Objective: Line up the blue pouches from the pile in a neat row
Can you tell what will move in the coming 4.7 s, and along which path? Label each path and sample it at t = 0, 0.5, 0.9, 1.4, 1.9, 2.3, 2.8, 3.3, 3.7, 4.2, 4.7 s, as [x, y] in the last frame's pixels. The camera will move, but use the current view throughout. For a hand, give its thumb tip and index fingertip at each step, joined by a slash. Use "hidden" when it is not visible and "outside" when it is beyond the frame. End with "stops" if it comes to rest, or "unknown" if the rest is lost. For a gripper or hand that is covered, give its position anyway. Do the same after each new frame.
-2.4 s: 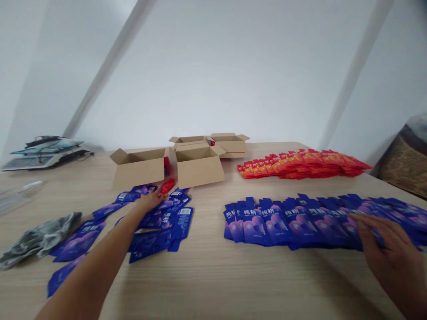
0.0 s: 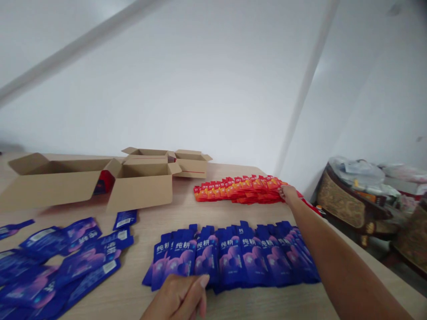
blue pouch: hidden hidden [77, 268] [77, 279] [101, 261] outside outside outside [292, 292] [337, 267] [335, 272]
blue pouch: hidden hidden hidden hidden hidden [69, 310] [69, 310] [69, 310] [69, 310] [69, 310] [84, 278]

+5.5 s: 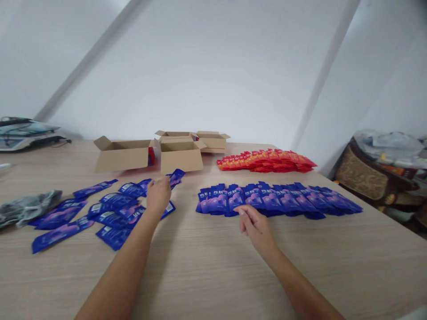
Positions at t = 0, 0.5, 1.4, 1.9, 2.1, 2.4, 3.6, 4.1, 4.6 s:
blue pouch: [171, 180] [227, 228] [249, 187] [260, 197] [257, 198] [257, 198] hidden hidden hidden
blue pouch: [167, 210] [167, 210] [167, 210] [173, 208] hidden hidden [259, 194] [264, 183] [269, 193]
left hand: [169, 183]/[171, 182] [226, 205]/[220, 213] [229, 192]/[218, 211] [173, 214]/[174, 205] [174, 207]/[173, 206] unknown
right hand: [242, 212]/[235, 210] [238, 217]/[238, 220] [261, 195]/[261, 201] [261, 198]/[266, 207] [263, 195]/[270, 211] [264, 196]/[265, 207] [248, 204]/[241, 209] [266, 187]/[266, 199] [267, 188]/[278, 200]

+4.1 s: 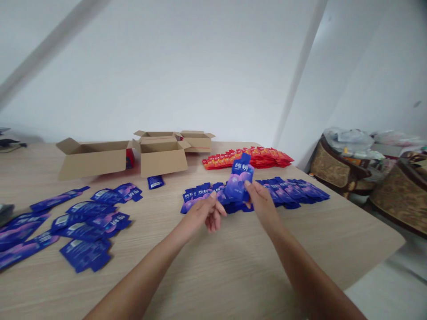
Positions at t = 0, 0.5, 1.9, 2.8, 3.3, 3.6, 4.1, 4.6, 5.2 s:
blue pouch: [239, 180] [248, 189] hidden hidden hidden hidden hidden hidden hidden
blue pouch: [155, 181] [155, 181] [159, 184] [225, 195] [270, 190] [268, 191] hidden hidden hidden
blue pouch: hidden hidden hidden hidden hidden hidden hidden [138, 207] [210, 197]
left hand: [217, 193]/[222, 213] [200, 189]/[201, 199] [155, 195]/[156, 193] [228, 209]/[222, 210] [176, 191]/[173, 197] [160, 193]/[156, 197] [140, 208]/[129, 202] [129, 214]/[137, 201] [204, 194]/[206, 199]
right hand: [245, 183]/[246, 195] [249, 185]/[259, 195] [239, 196]/[235, 206] [231, 201]/[234, 213] [273, 185]/[277, 198] [274, 185]/[277, 196] [239, 197]/[234, 200] [239, 203]/[234, 205] [219, 215]/[214, 220]

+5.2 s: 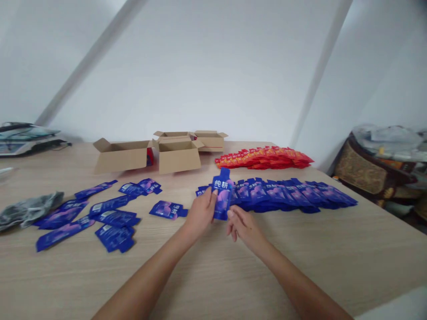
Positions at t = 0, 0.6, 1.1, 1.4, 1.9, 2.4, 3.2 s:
blue pouch: [222, 194] [238, 194] [303, 190] [300, 190] hidden hidden hidden
blue pouch: [167, 210] [167, 210] [167, 210] [175, 209] [164, 214] [218, 201] [305, 175]
left hand: [216, 191]/[219, 195] [244, 212]/[237, 208] [183, 206]/[185, 196] [166, 218]/[178, 203] [170, 213]/[171, 205] [221, 190]/[222, 187] [220, 191]/[218, 190]
right hand: [231, 211]/[225, 216] [245, 202]/[243, 211] [308, 182]/[312, 194] [308, 187]/[309, 197] [251, 199]/[247, 201] [222, 216]/[216, 216] [316, 178]/[317, 193]

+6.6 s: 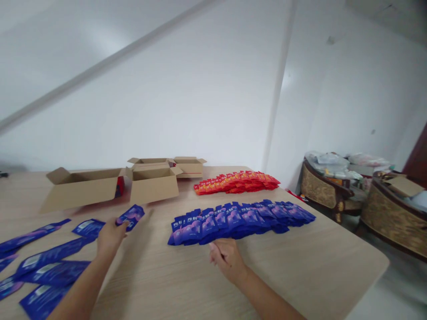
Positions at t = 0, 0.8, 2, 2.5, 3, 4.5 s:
blue pouch: [131, 217] [203, 233] [223, 217] hidden hidden hidden
blue pouch: [57, 273] [57, 273] [57, 273] [57, 273] [141, 222] hidden
blue pouch: [43, 300] [43, 300] [43, 300] [43, 300] hidden [145, 218]
left hand: [132, 219]/[128, 225] [195, 215]/[201, 228] [177, 218]/[172, 229] [108, 285]/[102, 272] [126, 244]/[128, 243] [147, 220]/[148, 223]
right hand: [212, 245]/[212, 264] [216, 234]/[217, 250] [228, 211]/[230, 219] [218, 225]/[217, 231] [204, 245]/[202, 250] [218, 226]/[216, 236]

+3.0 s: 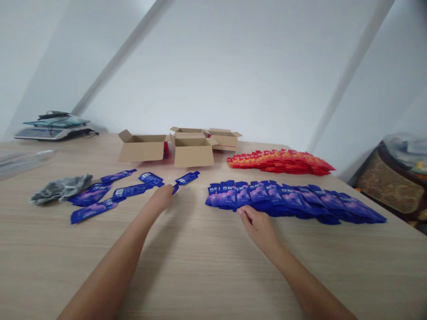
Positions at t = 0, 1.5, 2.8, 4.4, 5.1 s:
blue pouch: hidden [189, 177] [243, 191] hidden hidden
blue pouch: [130, 191] [130, 191] [130, 191] [152, 203] [241, 196]
left hand: [174, 195]/[175, 194] [189, 180]/[189, 182] [246, 210]/[240, 216] [172, 201]/[166, 200] [235, 181]/[230, 190]
right hand: [241, 212]/[237, 216] [255, 198]/[252, 207] [245, 206]/[245, 211] [256, 204]/[251, 207] [242, 208]/[237, 211]

